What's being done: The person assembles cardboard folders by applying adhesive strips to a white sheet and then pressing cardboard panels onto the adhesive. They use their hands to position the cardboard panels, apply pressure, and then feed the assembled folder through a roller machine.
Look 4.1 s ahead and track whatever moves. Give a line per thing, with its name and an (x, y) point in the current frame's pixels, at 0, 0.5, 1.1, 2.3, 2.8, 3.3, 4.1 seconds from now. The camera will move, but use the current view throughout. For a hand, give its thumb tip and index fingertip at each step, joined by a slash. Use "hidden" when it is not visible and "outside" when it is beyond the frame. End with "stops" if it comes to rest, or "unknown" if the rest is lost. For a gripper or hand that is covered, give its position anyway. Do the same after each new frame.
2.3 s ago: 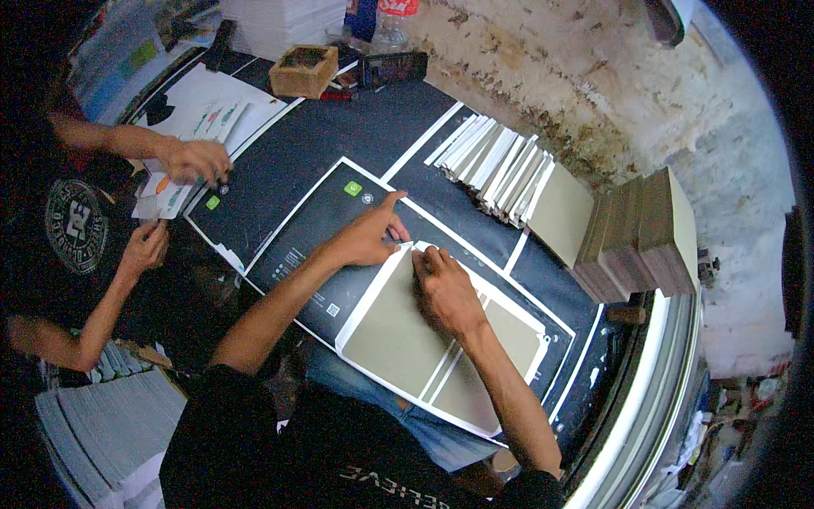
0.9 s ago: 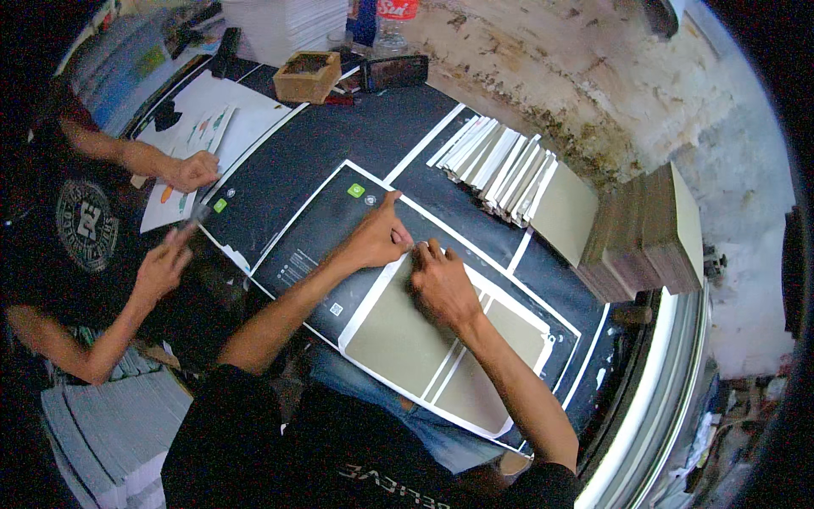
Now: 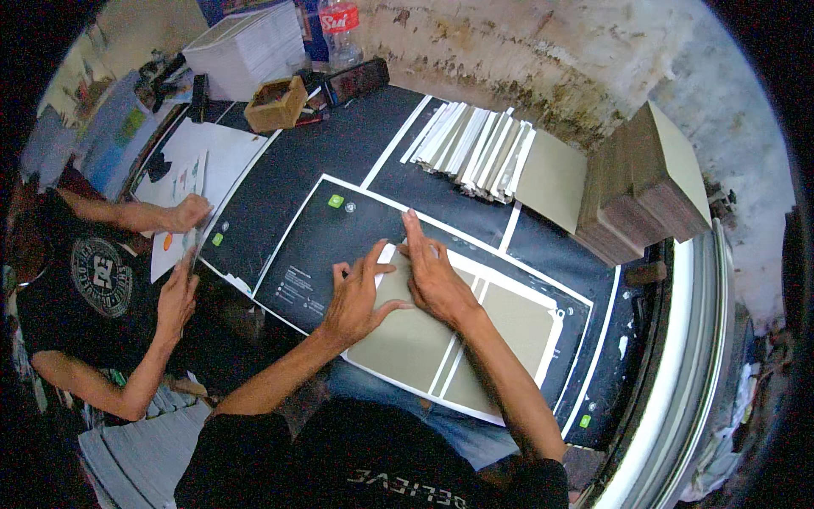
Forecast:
left hand: (402, 312)/(381, 245) (428, 284)/(434, 226) (492, 325)/(504, 274) (497, 329)/(510, 294) (492, 333)/(520, 269) (473, 358)/(505, 291) (405, 331)/(440, 249)
right hand: (415, 275)/(411, 216) (448, 331)/(446, 293) (518, 337)/(563, 307) (517, 341)/(537, 297) (519, 337)/(537, 308) (533, 296)/(545, 264) (462, 331)/(492, 286)

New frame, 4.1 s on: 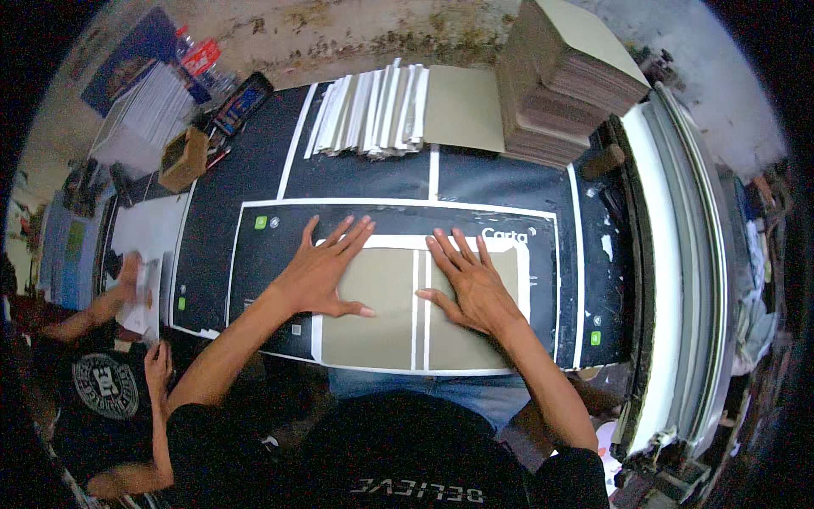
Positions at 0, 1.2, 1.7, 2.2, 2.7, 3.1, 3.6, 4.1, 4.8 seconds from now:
white folder cover with grey cardboard panels: (421, 305) (423, 304) (423, 308) (419, 304) (420, 307) (419, 305) (419, 305) (417, 302) (264, 237)
left hand: (368, 318)/(367, 226) (368, 313)/(338, 223) (367, 312)/(353, 236) (392, 277)/(378, 228) (414, 285)/(414, 241) (370, 265)/(347, 224) (379, 264)/(370, 239) (449, 258)/(442, 233) (201, 266)/(204, 257)
right hand: (422, 295)/(434, 239) (355, 284)/(350, 238) (401, 290)/(421, 234) (447, 295)/(494, 235) (413, 279)/(434, 237) (401, 278)/(432, 234) (486, 246)/(493, 221) (569, 232)/(566, 234) (511, 264)/(543, 228)

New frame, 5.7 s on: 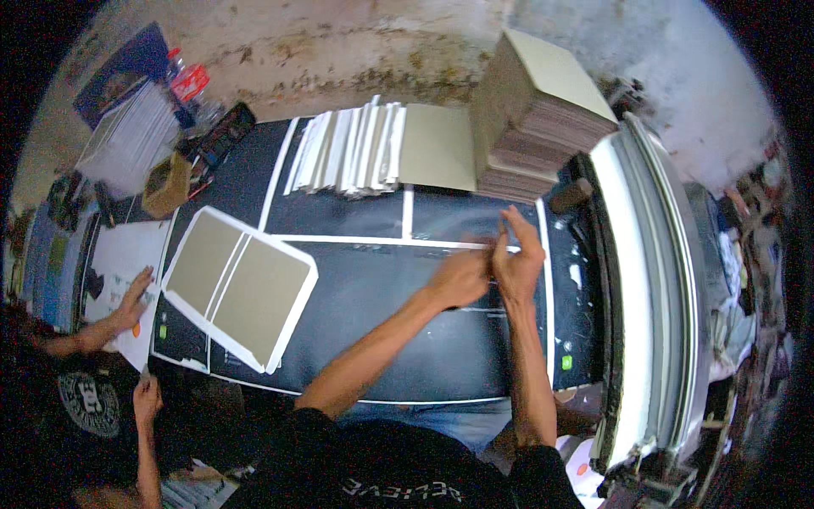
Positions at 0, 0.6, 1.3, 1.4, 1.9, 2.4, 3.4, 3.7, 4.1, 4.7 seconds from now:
left hand: (492, 269)/(488, 237) (449, 196)/(469, 192) (462, 208)/(466, 211) (463, 210)/(463, 211) (436, 198)/(438, 191) (425, 183)/(440, 183) (433, 189)/(430, 190) (432, 188)/(434, 193) (425, 184)/(426, 192) (419, 180)/(422, 191)
right hand: (503, 231)/(508, 214) (469, 203)/(469, 200) (458, 220)/(464, 225) (456, 223)/(465, 228) (430, 229)/(440, 191) (427, 228)/(430, 187) (421, 246)/(434, 211) (420, 241)/(435, 204) (415, 236)/(427, 196) (416, 242)/(422, 196)

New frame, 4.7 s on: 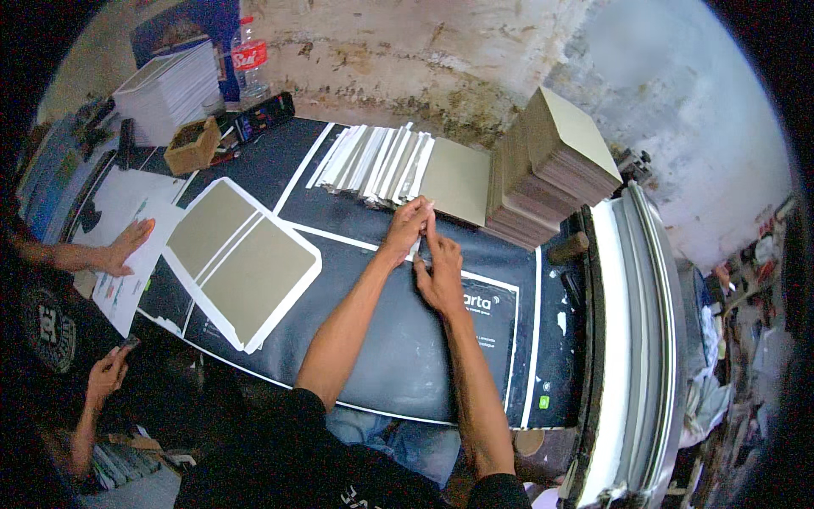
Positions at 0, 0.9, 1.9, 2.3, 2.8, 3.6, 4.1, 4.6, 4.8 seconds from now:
left hand: (434, 205)/(434, 216) (436, 228)/(442, 217) (434, 206)/(434, 218) (440, 228)/(443, 233) (461, 238)/(447, 246) (464, 237)/(452, 243) (466, 227)/(455, 235) (449, 211)/(454, 220) (443, 206)/(450, 220)
right hand: (418, 262)/(434, 219) (437, 247)/(464, 238) (620, 423)/(627, 419) (629, 463)/(634, 462) (609, 440)/(616, 440) (618, 434)/(627, 432) (626, 384)/(637, 373) (458, 226)/(456, 233) (450, 226)/(445, 223)

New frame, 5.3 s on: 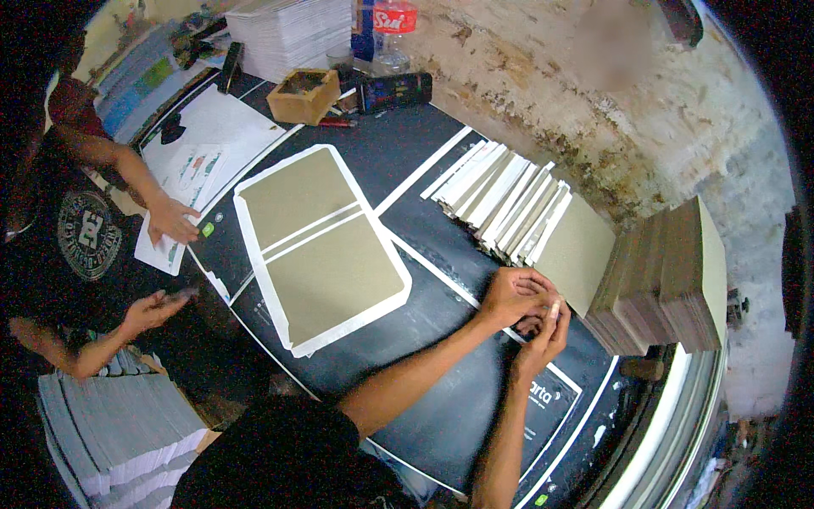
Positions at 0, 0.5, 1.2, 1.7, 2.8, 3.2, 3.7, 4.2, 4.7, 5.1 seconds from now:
left hand: (554, 298)/(550, 290) (547, 289)/(543, 286) (534, 268)/(543, 281) (546, 280)/(546, 268) (523, 277)/(528, 284) (516, 263)/(531, 283) (506, 238)/(513, 252) (522, 236)/(520, 256) (534, 261)/(529, 279) (559, 286)/(545, 314)
right hand: (556, 307)/(553, 295) (563, 315)/(547, 290) (541, 304)/(561, 289) (545, 311)/(542, 300) (528, 240)/(539, 230) (524, 228)/(539, 208) (555, 385)/(569, 370) outside outside outside

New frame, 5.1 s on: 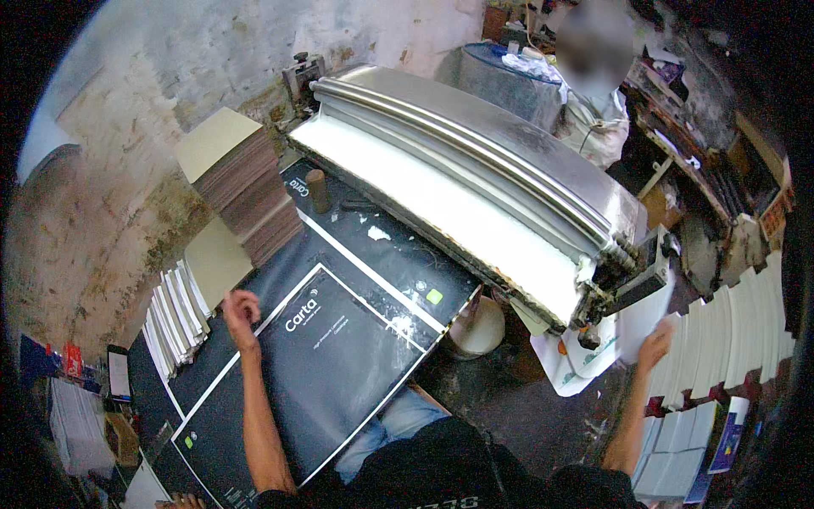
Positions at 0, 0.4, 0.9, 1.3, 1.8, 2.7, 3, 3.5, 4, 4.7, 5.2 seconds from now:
white sheet with orange and green print: (646, 312) (654, 104) (476, 131) (516, 121) (517, 124) (519, 130) (516, 111) (438, 176) (269, 344) (274, 389) (289, 382)
left hand: (226, 291)/(252, 300) (489, 151)/(487, 193) (418, 113)/(425, 141) (436, 185)/(416, 194) (466, 193)/(457, 154) (484, 180)/(496, 160) (492, 169)/(507, 142) (370, 181)/(347, 138) (163, 393)/(118, 339) (337, 414)/(320, 379) (348, 413)/(329, 376)
right hand: (663, 325)/(665, 320) (645, 150)/(627, 118) (478, 127)/(473, 121) (499, 125)/(510, 107) unknown

